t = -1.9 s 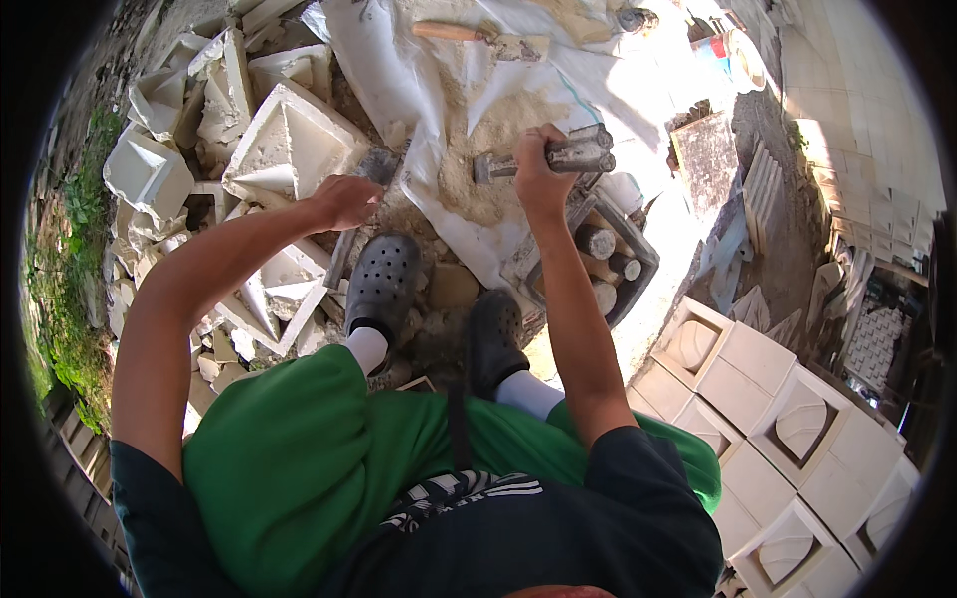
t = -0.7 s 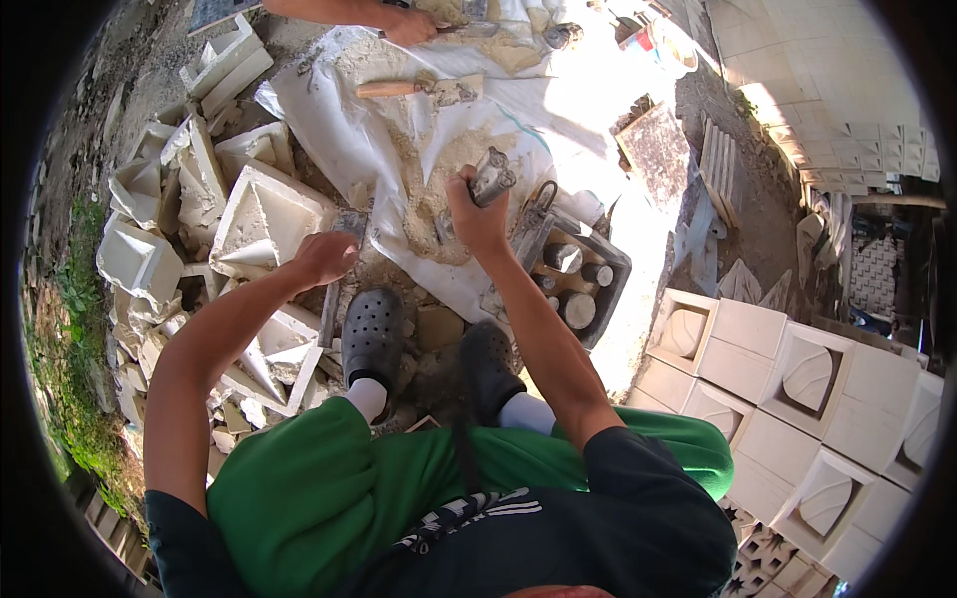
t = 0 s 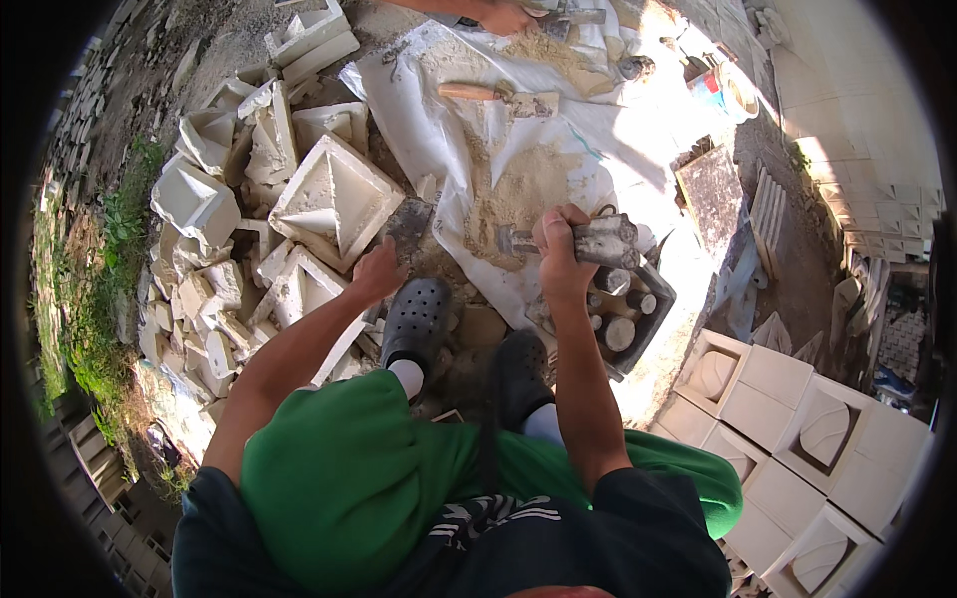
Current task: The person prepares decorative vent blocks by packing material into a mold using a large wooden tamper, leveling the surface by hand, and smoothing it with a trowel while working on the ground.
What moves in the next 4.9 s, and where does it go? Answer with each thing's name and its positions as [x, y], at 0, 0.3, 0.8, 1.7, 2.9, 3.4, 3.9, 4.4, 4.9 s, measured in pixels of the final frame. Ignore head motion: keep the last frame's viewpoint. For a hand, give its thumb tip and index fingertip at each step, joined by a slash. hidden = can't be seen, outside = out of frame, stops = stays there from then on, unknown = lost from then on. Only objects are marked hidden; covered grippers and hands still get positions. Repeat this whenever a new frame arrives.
long cement-stained tamper: [576, 239] [545, 242] [577, 257] [602, 268] [602, 246] [591, 234] [589, 237] [578, 227] [608, 217]
gray-handled metal trowel: [398, 242] [395, 245] [420, 253] [461, 245] [468, 200] [460, 199] [464, 200] [470, 207] [477, 210]
left hand: [405, 269]/[389, 248] [402, 283]/[382, 267] [406, 291]/[393, 263] [449, 270]/[452, 255] [489, 191]/[481, 210] [464, 184]/[471, 206] [473, 179]/[475, 199] [461, 186]/[469, 206] [475, 187]/[478, 208]
right hand: [541, 218]/[549, 243] [521, 223]/[525, 242] [612, 234]/[600, 257] [632, 239]/[626, 267] [628, 216]/[621, 248] [613, 206]/[608, 236] [580, 212]/[582, 236] [562, 200]/[566, 226] [587, 183]/[593, 207]

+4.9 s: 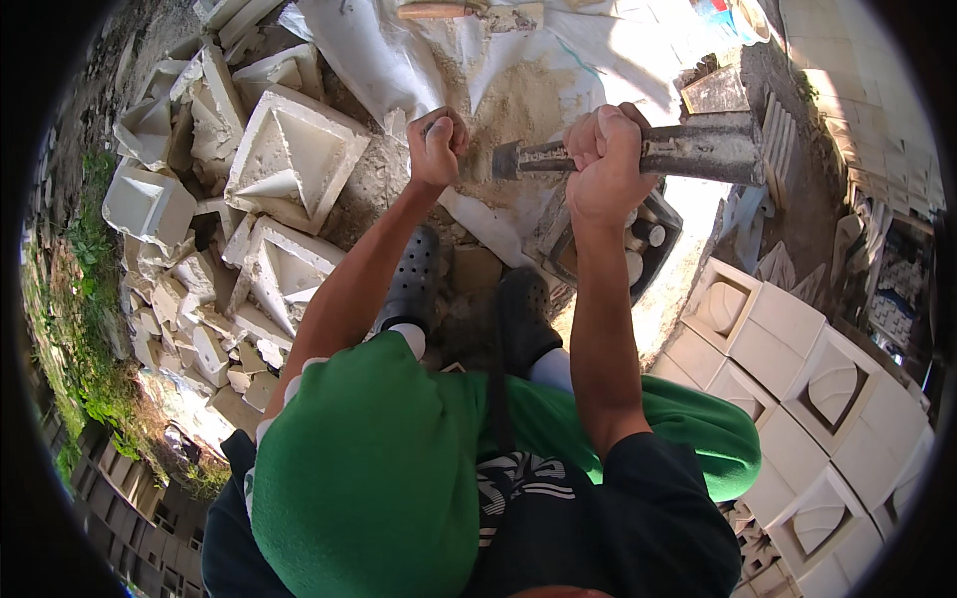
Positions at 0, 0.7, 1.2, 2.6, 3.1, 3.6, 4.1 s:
long cement-stained tamper: [621, 152] [618, 189] [580, 157] [573, 127] [565, 129] [589, 115] [599, 177]
gray-handled metal trowel: [455, 149] [418, 154] [444, 151] [447, 156] [448, 158] [444, 157] [438, 157]
left hand: [450, 120]/[457, 143] [402, 134]/[419, 155] [429, 119]/[444, 144] [432, 129]/[448, 153] [428, 127]/[443, 151] stops
right hand: [592, 110]/[601, 140] [626, 158]/[624, 185] [574, 131]/[575, 159] [570, 98]/[577, 125] [549, 102]/[556, 129] [555, 86]/[558, 114] [579, 149]/[581, 172]

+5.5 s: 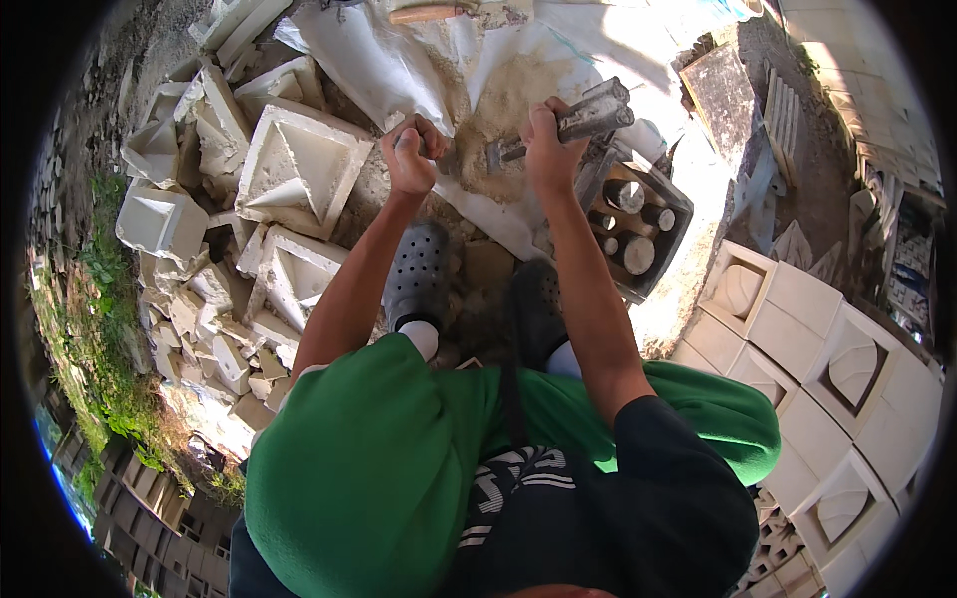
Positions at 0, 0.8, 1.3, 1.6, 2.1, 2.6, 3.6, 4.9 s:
long cement-stained tamper: [562, 127] [630, 103] [629, 108] [525, 102] [531, 131] [636, 191] [599, 213] [614, 194]
gray-handled metal trowel: [431, 152] [432, 149] [434, 152] [443, 153] [446, 147] [428, 156] [369, 173] [352, 226]
left hand: [410, 126]/[430, 146] [409, 129]/[429, 147] [409, 125]/[429, 147] [424, 123]/[440, 146] [429, 116]/[442, 142] [395, 142]/[420, 159] [322, 187]/[357, 185] [462, 157]/[455, 167]
right hand: [541, 105]/[546, 124] [562, 72]/[577, 109] [563, 78]/[583, 118] [496, 95]/[506, 119] [507, 113]/[515, 136] [662, 171]/[656, 195] [597, 182]/[595, 203] [622, 169]/[623, 193]

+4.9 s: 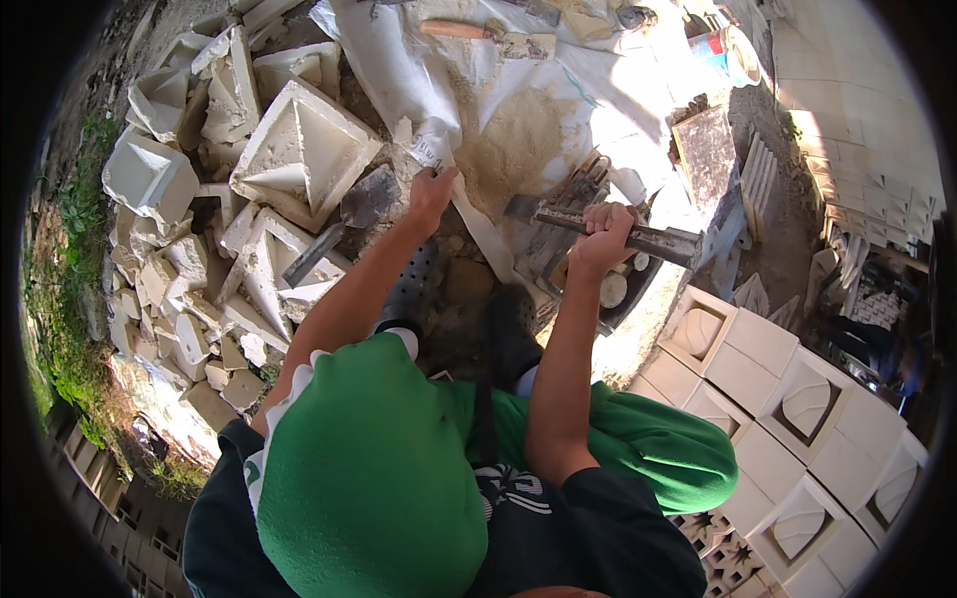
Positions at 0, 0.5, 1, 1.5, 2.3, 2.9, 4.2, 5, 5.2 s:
long cement-stained tamper: [606, 229] [608, 229] [616, 254] [610, 224] [646, 247] [631, 255] [621, 266] [639, 213] [604, 190]
left hand: [458, 174]/[449, 183] [463, 164]/[467, 168] [459, 167]/[473, 165] [445, 177]/[446, 187] [524, 171]/[481, 137] [537, 178]/[485, 149] [527, 92]/[529, 87] [445, 192]/[457, 158] [446, 195]/[455, 154]
right hand: [616, 207]/[614, 229] [616, 209]/[615, 231] [629, 234]/[625, 251] [616, 198]/[613, 219] [659, 234]/[653, 250] [655, 252]/[642, 266] [640, 255]/[627, 271] [657, 192]/[648, 219] [604, 162]/[598, 190]

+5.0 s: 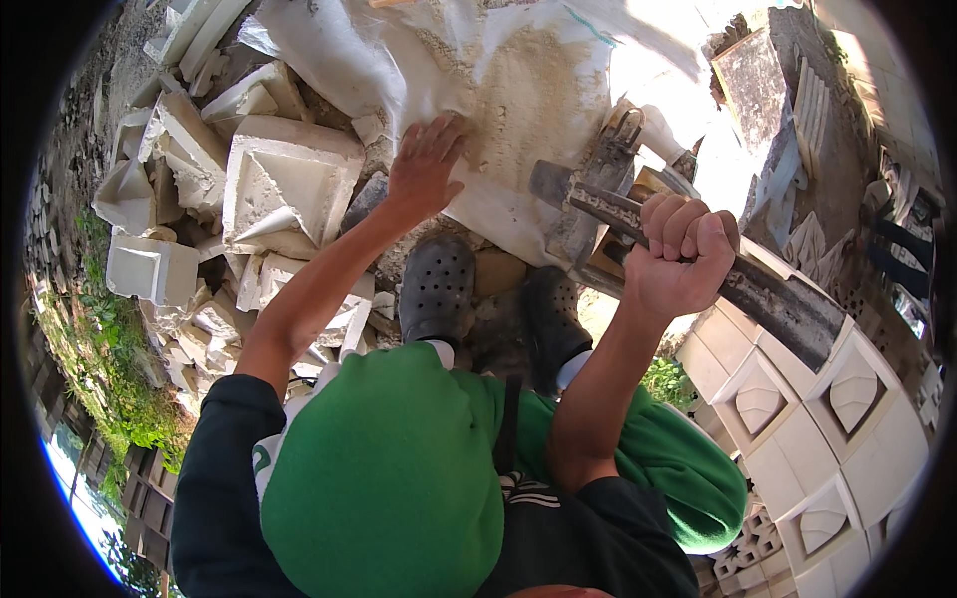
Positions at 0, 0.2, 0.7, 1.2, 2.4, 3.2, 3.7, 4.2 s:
long cement-stained tamper: [680, 242] [634, 218] [620, 202] [659, 171] [643, 222] [665, 233] [678, 191] [666, 162]
right hand: [705, 214]/[692, 249] [632, 176]/[626, 215] [579, 152]/[588, 189] [588, 112]/[602, 161] [643, 186]/[641, 217] [638, 176]/[641, 217] [637, 131]/[640, 174] [608, 108]/[610, 150]

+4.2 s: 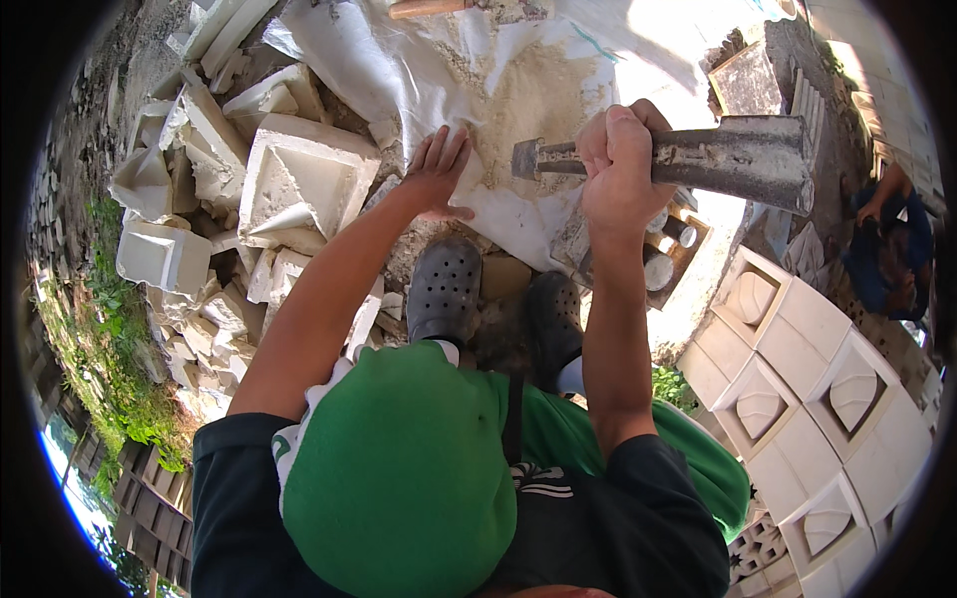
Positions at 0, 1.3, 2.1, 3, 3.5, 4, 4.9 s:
long cement-stained tamper: [661, 158] [588, 174] [674, 230] [614, 195] [608, 196] [622, 179] [595, 162]
right hand: [609, 111]/[611, 148] [553, 145]/[556, 174] [630, 173]/[642, 217] [568, 153]/[582, 186] [572, 169]/[575, 192] [577, 145]/[596, 175] [575, 144]/[579, 171]

